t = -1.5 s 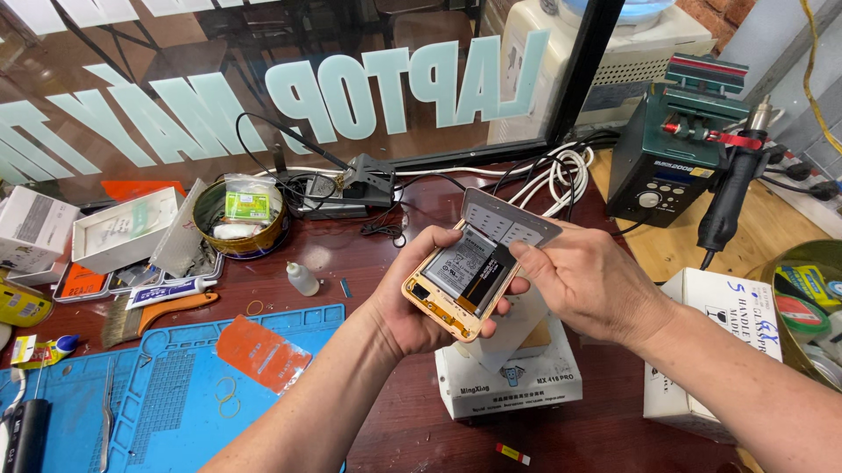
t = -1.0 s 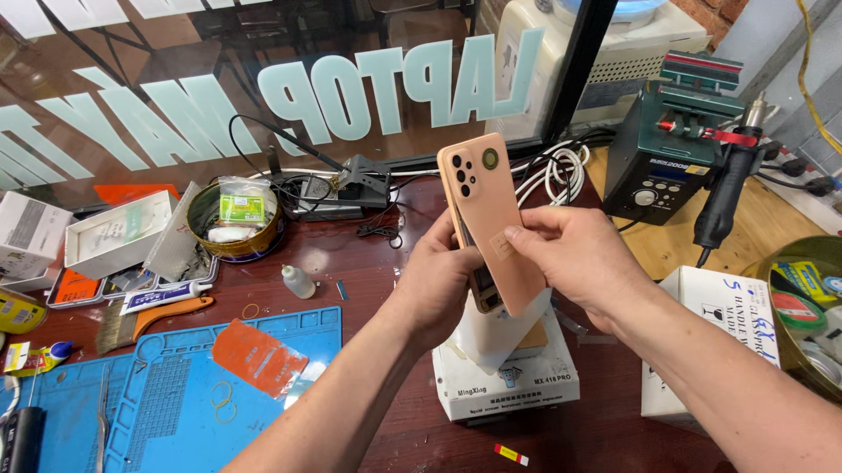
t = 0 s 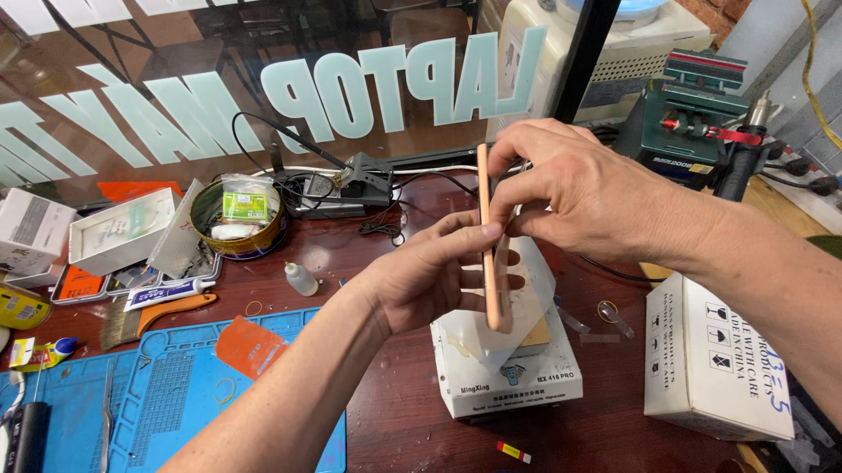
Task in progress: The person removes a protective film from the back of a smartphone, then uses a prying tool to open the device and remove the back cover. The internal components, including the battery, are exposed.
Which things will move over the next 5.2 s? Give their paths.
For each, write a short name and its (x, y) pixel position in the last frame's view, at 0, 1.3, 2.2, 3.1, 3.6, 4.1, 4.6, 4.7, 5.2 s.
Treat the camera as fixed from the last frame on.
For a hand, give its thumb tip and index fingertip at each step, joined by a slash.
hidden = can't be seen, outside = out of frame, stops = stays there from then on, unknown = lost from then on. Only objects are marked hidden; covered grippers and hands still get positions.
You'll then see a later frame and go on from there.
peach smartphone body: (491, 239) (464, 251) (465, 251) (461, 244) (471, 251) (475, 254) stops
peach phone back cover with grey inside: (504, 243) (490, 213) (482, 215) (471, 208) (482, 215) (491, 218) (500, 216) stops
left hand: (494, 228)/(507, 224) (489, 263)/(493, 238) (482, 257)/(462, 229) (477, 236)/(464, 224) (484, 245)/(480, 235) (491, 250)/(484, 237) (499, 248)/(497, 238) (496, 250)/(486, 235) (495, 251)/(496, 244)
right hand: (509, 230)/(500, 225) (497, 232)/(516, 259) (496, 268)/(502, 274) (482, 279)/(478, 253) (506, 270)/(499, 274) (516, 265)/(525, 280) (523, 259)/(524, 267) (524, 259)/(526, 267) (522, 262)/(527, 273)

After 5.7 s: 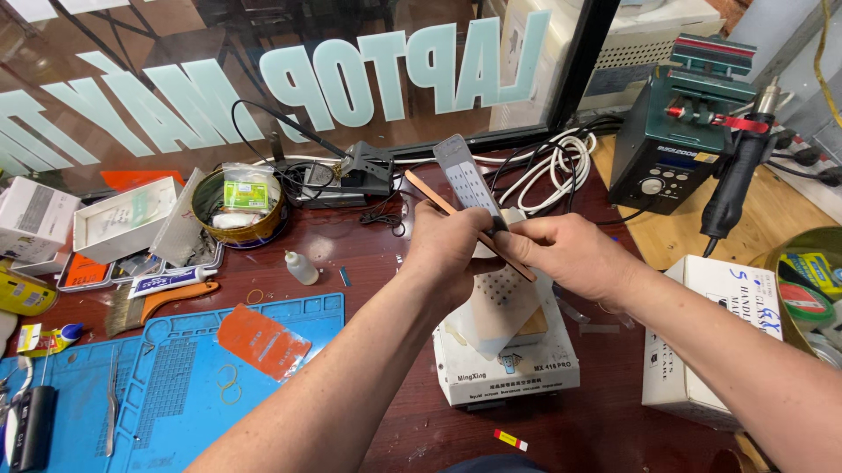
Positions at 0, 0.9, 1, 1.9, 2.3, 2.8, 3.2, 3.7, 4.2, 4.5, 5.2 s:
peach smartphone body: (470, 226) (470, 240) (470, 239) (473, 240) (475, 236) (442, 226) (480, 269) (477, 266) (473, 258) stops
peach phone back cover with grey inside: (471, 191) (485, 204) (487, 203) (496, 203) (494, 200) (457, 202) (488, 263) (498, 273) (505, 270) (497, 270) (512, 271)
left hand: (486, 222)/(458, 202) (487, 237)/(476, 228) (489, 235)/(483, 229) (492, 235)/(490, 231) (493, 228)/(473, 216) (461, 217)/(473, 205) (414, 260)/(466, 227) (485, 300)/(499, 231) (489, 279)/(491, 217) (490, 278)/(484, 219) (489, 285)/(484, 224)
right hand: (498, 242)/(492, 248) (508, 242)/(516, 260) (508, 240)/(516, 261) (515, 241)/(526, 259) (516, 240)/(529, 261) (543, 214)/(518, 199) (556, 216)/(531, 187) (476, 225)/(493, 179) (496, 212)/(488, 173) (493, 202)/(500, 181) (510, 208)/(492, 188)

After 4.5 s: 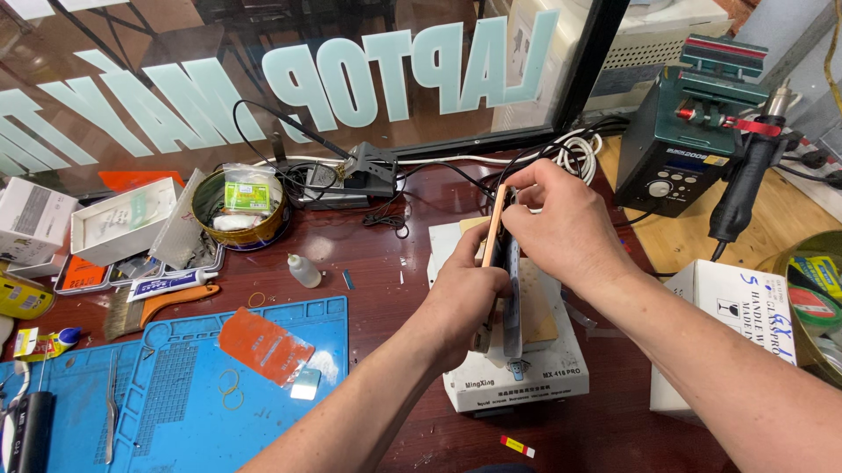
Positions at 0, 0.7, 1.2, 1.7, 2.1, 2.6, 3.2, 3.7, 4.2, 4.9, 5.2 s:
peach smartphone body: (489, 263) (491, 266) (496, 258) (498, 260) (492, 262) (491, 259) (497, 256) (494, 264) (484, 262) (436, 237) (311, 278)
peach phone back cover with grey inside: (512, 279) (526, 279) (518, 274) (537, 276) (543, 272) (548, 274) (556, 269) (577, 256) (616, 257) (559, 223) (425, 223)
left hand: (505, 287)/(497, 225) (503, 294)/(497, 230) (507, 288)/(499, 221) (511, 292)/(506, 224) (506, 291)/(503, 219) (499, 284)/(495, 211) (511, 270)/(506, 213) (500, 261)/(513, 240) (495, 260)/(488, 238) (425, 237)/(432, 217) (301, 277)/(305, 257)
right hand: (508, 209)/(514, 187) (525, 215)/(505, 193) (509, 203)/(492, 190) (520, 209)/(504, 193) (531, 207)/(509, 188) (538, 204)/(520, 190) (544, 212)/(536, 169) (552, 203)/(530, 187) (607, 204)/(589, 198) (617, 190)/(603, 186) (466, 194)/(461, 194)

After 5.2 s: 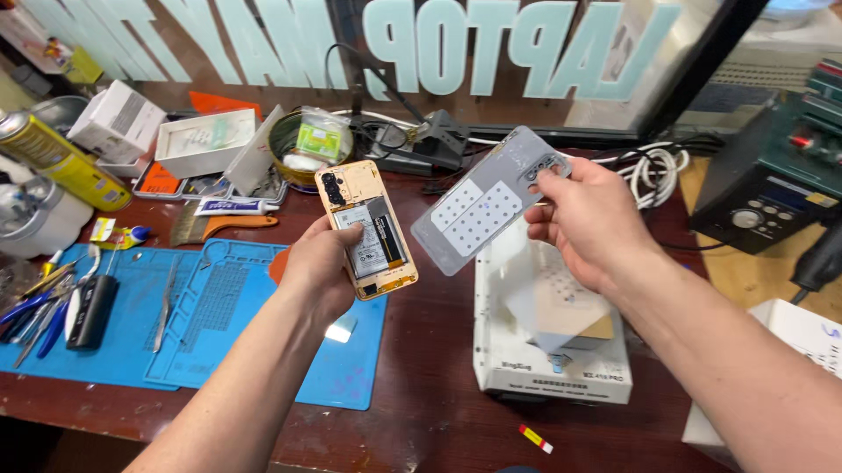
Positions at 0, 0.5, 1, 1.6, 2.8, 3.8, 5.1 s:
peach smartphone body: (367, 229) (267, 214) (344, 223) (516, 265) (587, 262) (480, 218) (550, 269)
peach phone back cover with grey inside: (489, 200) (390, 260) (370, 280) stops
left hand: (359, 225)/(365, 207) (252, 216)/(266, 197) (326, 217)/(350, 202) (494, 255)/(515, 240) (566, 244)/(583, 238) (470, 211)/(483, 191) (534, 262)/(525, 243)
right hand: (542, 177)/(536, 177) (382, 253)/(387, 254) (382, 184)/(377, 179) (589, 207)/(575, 202) (654, 217)/(630, 221) (620, 273)/(618, 263) (580, 273)/(578, 266)

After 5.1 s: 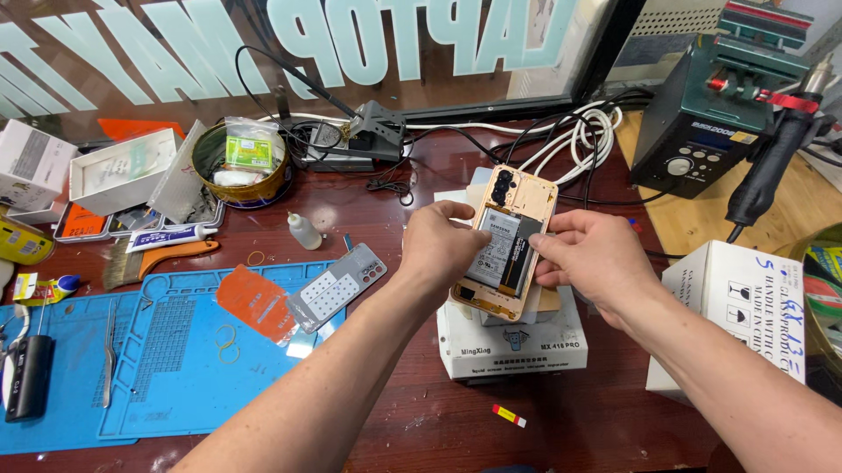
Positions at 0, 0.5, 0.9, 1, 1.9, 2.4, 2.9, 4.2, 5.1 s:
brass screwdriver: hidden hidden hidden hidden hidden hidden outside (28, 274) (440, 210)
slim bronze screwdriver: hidden hidden hidden hidden hidden hidden outside (55, 305) (73, 318)
left hand: (487, 238)/(476, 220) (495, 248)/(469, 230) (477, 222)/(478, 238) (460, 221)/(465, 237) (81, 291)/(89, 291) outside outside (52, 279)/(39, 281) (395, 198)/(413, 213)
right hand: (534, 241)/(533, 234) (538, 238)/(542, 221) (487, 218)/(479, 208) (467, 218)/(457, 215) (54, 308)/(70, 288) (67, 297)/(84, 291) (77, 278)/(90, 277) (54, 293)/(83, 293) (435, 196)/(423, 190)

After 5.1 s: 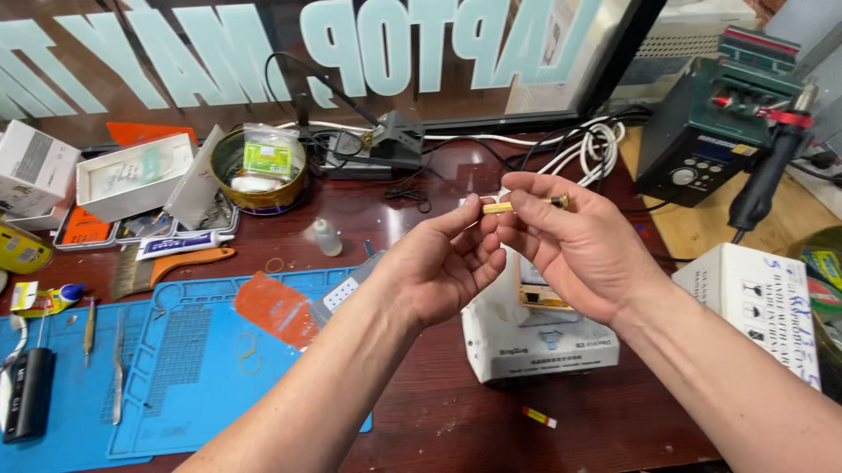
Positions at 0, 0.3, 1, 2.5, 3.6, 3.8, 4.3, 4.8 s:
peach smartphone body: (542, 273) (542, 273) (552, 242) (548, 257) (551, 243) stops
brass screwdriver: (522, 205) (635, 182) (608, 194) (583, 400) (592, 179) (588, 181) (584, 185) (583, 187)
left hand: (471, 195)/(487, 210) (542, 234)/(518, 227) (533, 261)/(505, 242) (526, 274)/(509, 247) (539, 253)/(506, 187) (540, 257)/(504, 184) (540, 256)/(484, 200) (540, 256)/(485, 201)
right hand: (529, 190)/(509, 186) (638, 168)/(634, 164) (619, 168)/(616, 156) (613, 382)/(577, 373) (583, 172)/(590, 153) (581, 172)/(586, 159) (585, 184)/(577, 166) (586, 181)/(581, 163)

